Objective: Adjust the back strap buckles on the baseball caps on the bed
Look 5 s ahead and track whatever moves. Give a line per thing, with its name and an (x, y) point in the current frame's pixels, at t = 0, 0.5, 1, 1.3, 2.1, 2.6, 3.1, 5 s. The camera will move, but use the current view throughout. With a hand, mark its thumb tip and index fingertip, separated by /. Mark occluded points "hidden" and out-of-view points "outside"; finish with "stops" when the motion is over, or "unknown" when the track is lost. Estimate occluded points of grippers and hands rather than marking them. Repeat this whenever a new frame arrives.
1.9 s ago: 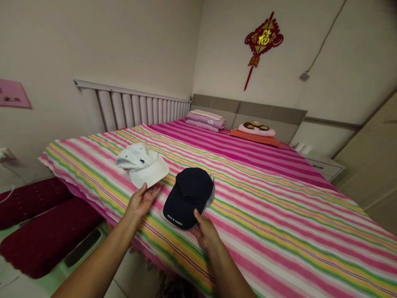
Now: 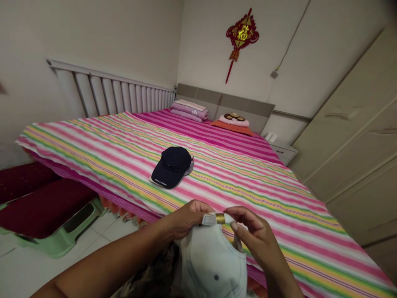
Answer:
white baseball cap: (214, 259) (210, 263) (204, 269) (191, 250) (167, 214) (168, 164) (169, 165) (178, 168)
left hand: (215, 219)/(215, 222) (217, 217)/(217, 225) (210, 221)/(210, 221) (192, 197)/(191, 199) (151, 195)/(161, 186) (165, 147)/(166, 149) (164, 155)/(162, 155) (171, 158)/(177, 164)
right hand: (232, 222)/(228, 213) (217, 221)/(215, 214) (222, 215)/(228, 225) (233, 197)/(228, 205) (203, 180)/(204, 181) (194, 150)/(193, 151) (186, 160)/(184, 161) (189, 175)/(189, 177)

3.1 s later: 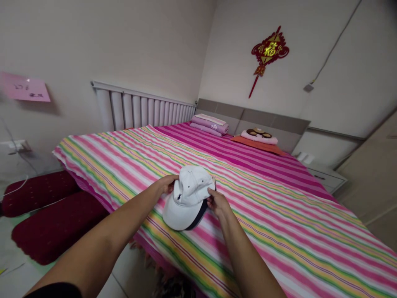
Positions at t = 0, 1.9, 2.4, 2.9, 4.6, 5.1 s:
white baseball cap: (189, 195) (203, 205) (204, 205) (205, 206) (214, 214) (214, 214)
left hand: (184, 180)/(182, 180) (193, 187)/(199, 193) (184, 200)/(182, 203) (187, 199)/(183, 204) (186, 238)/(182, 227) (235, 285)/outside
right hand: (210, 188)/(207, 189) (214, 212)/(213, 213) (211, 218)/(213, 227) (210, 220)/(215, 231) (223, 263)/(223, 270) outside

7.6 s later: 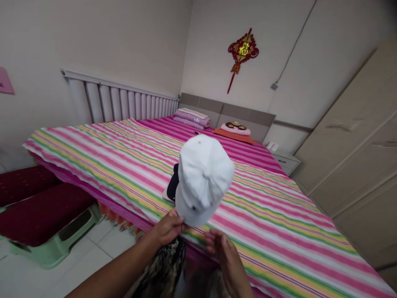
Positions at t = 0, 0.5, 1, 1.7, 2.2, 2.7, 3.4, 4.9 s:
white baseball cap: (203, 180) (212, 216) (226, 276) (218, 281) (206, 291) (202, 289) (195, 288) (187, 287)

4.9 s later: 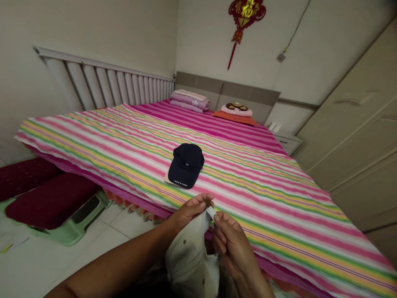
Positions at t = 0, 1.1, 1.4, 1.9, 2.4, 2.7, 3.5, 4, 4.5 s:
white baseball cap: (191, 257) (191, 264) (190, 264) (193, 263) (196, 261) (198, 262) stops
left hand: (206, 205)/(211, 199) (208, 212)/(212, 203) (208, 212)/(213, 202) (207, 210)/(212, 203) (209, 208)/(212, 201) (212, 212)/(214, 202) (210, 210)/(210, 202) (211, 215)/(210, 205) (214, 216)/(210, 208)

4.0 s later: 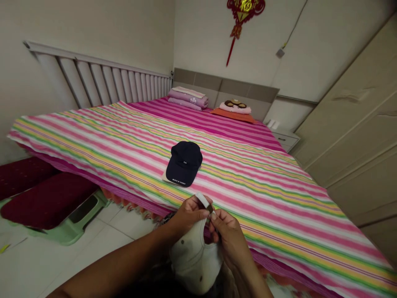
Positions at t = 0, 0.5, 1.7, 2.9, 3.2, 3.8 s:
white baseball cap: (195, 257) (197, 258) (207, 264) (217, 272) (222, 283) (218, 278)
left hand: (209, 214)/(208, 203) (212, 215)/(208, 206) (214, 230)/(214, 218) (219, 225)/(222, 225) (217, 232)/(219, 233) (218, 239)/(214, 239)
right hand: (211, 212)/(213, 225) (213, 210)/(210, 224) (222, 225)/(224, 231) (222, 222)/(231, 232) (220, 228)/(227, 238) (226, 231)/(230, 238)

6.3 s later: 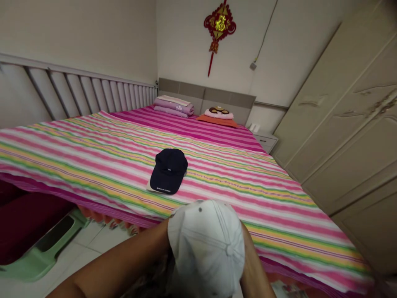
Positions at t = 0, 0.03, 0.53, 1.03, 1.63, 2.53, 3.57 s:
white baseball cap: hidden hidden (200, 216) (213, 214) (226, 221) (258, 180) (258, 182)

